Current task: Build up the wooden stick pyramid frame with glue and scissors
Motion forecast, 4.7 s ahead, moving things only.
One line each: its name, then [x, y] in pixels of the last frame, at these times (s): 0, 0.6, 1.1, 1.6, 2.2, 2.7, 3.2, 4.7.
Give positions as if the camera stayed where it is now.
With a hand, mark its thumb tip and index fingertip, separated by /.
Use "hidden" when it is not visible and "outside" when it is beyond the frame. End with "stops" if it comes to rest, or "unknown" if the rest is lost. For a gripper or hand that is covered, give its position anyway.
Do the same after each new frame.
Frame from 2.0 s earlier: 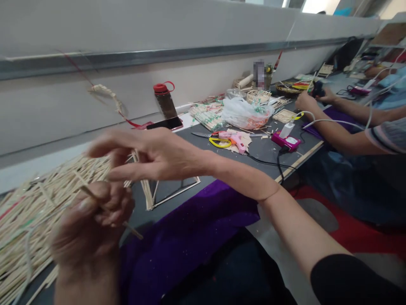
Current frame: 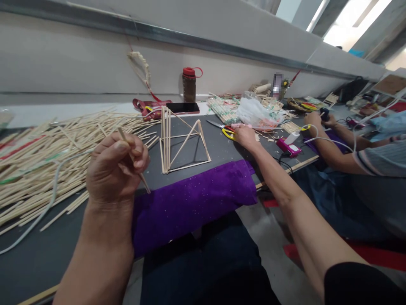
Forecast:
wooden stick: [134, 159] [135, 162] [136, 160] [139, 160] [140, 159] [142, 159] [139, 159] [228, 139]
scissors with yellow and red handles: [225, 130] [225, 129] [224, 128] [225, 120] [218, 133] [215, 131] [219, 121] [240, 107]
pink glue gun: [240, 126] [237, 125] [234, 125] [243, 135] [242, 134] stops
beige paper scrap: [245, 142] [245, 142] [244, 143] [234, 142] [235, 150] [235, 150] [235, 146] [243, 145]
left hand: [124, 143]/[133, 147] [129, 143]/[134, 148] [131, 144]/[134, 149] [135, 142]/[139, 149] [136, 143]/[140, 148] [139, 142]/[141, 149] [140, 143]/[141, 148] [243, 118]/[240, 125]
right hand: [238, 133]/[236, 132] [230, 134]/[231, 128] [234, 133]/[231, 123] [231, 129]/[230, 120] [230, 131]/[230, 116] [219, 140]/[221, 141] [221, 121]/[225, 120] [246, 108]/[241, 114]

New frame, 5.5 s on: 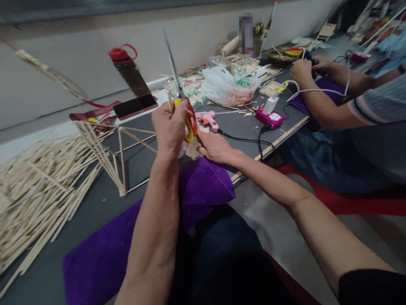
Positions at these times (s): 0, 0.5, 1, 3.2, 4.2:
wooden stick: [174, 123] [139, 114] [151, 122] hidden [49, 184]
scissors with yellow and red handles: [182, 99] [153, 75] [158, 87] hidden hidden
beige paper scrap: [193, 149] [190, 139] [208, 131] stops
left hand: [188, 103]/[189, 114] [161, 98]/[170, 91] [165, 100]/[174, 100] unknown
right hand: [198, 149]/[193, 134] [194, 142]/[194, 136] [209, 127]/[214, 125] [215, 115]/[217, 111] unknown

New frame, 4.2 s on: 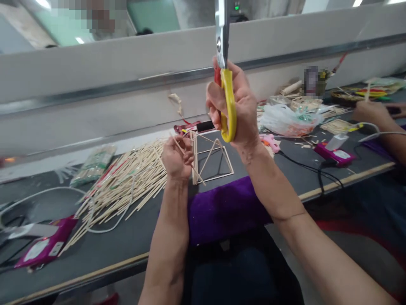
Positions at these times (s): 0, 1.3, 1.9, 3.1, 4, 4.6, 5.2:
wooden stick: [187, 158] [190, 157] [199, 159] [205, 135] [202, 144] stops
scissors with yellow and red handles: [223, 64] [238, 146] [235, 152] stops
left hand: [174, 129]/[183, 140] [191, 137]/[192, 138] [203, 141]/[206, 143] [196, 167]/[193, 163] [203, 175]/[203, 170] stops
right hand: [209, 78]/[216, 61] [242, 149]/[243, 143] [196, 134]/[196, 139] [207, 126]/[202, 126] [204, 137]/[201, 136] stops

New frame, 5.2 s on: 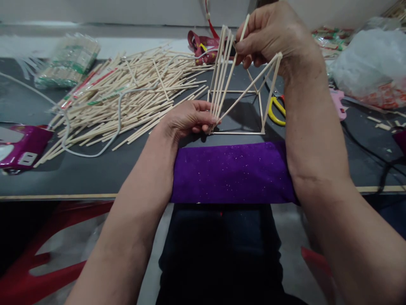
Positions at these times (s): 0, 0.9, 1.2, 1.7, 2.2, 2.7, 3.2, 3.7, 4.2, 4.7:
right hand: [237, 56]/[237, 49] [235, 57]/[233, 52] [234, 58]/[230, 54] [234, 59]/[229, 54] [235, 52]/[232, 50] [236, 44]/[233, 46] [233, 49]/[230, 47] [234, 43]/[235, 47] stops

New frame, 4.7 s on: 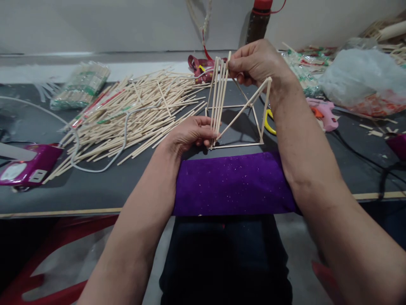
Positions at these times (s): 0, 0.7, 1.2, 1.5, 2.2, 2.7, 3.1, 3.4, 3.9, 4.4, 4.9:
wooden stick: [223, 94] [224, 94] [226, 90] [235, 78] [238, 82] [261, 48] outside [211, 41] [189, 42] [156, 40] [184, 88]
left hand: [220, 137]/[221, 130] [221, 137]/[222, 129] [218, 130]/[217, 126] [209, 114]/[205, 116] [214, 126]/[213, 125] [212, 129]/[212, 127] [201, 89]/[199, 87] [229, 13]/[214, 1] [202, 20]/[186, 32] unknown
right hand: [229, 68]/[230, 72] [229, 68]/[231, 72] [236, 60]/[240, 66] [251, 41]/[257, 46] [242, 57]/[252, 55] [284, 10]/[284, 22] unknown

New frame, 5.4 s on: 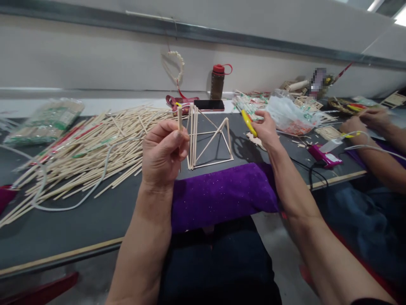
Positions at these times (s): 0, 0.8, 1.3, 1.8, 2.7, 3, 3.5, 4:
wooden stick: [180, 138] [143, 143] [171, 151] [176, 153] [178, 153] [178, 152] [183, 152] [185, 152]
scissors with yellow and red handles: [246, 119] [207, 144] [211, 149] [212, 150] [212, 148] [212, 148] [213, 150] [215, 152]
left hand: [189, 130]/[183, 137] [150, 129]/[148, 133] [179, 146]/[177, 143] [187, 146]/[183, 145] [189, 140]/[184, 143] [192, 139]/[187, 141] [193, 141]/[190, 160] [194, 142]/[191, 161]
right hand: [249, 125]/[255, 115] [205, 166]/[201, 136] [208, 169]/[204, 141] [213, 160]/[203, 142] [211, 159]/[205, 140] [208, 165]/[204, 140] [208, 169]/[204, 140] [220, 161]/[206, 145]

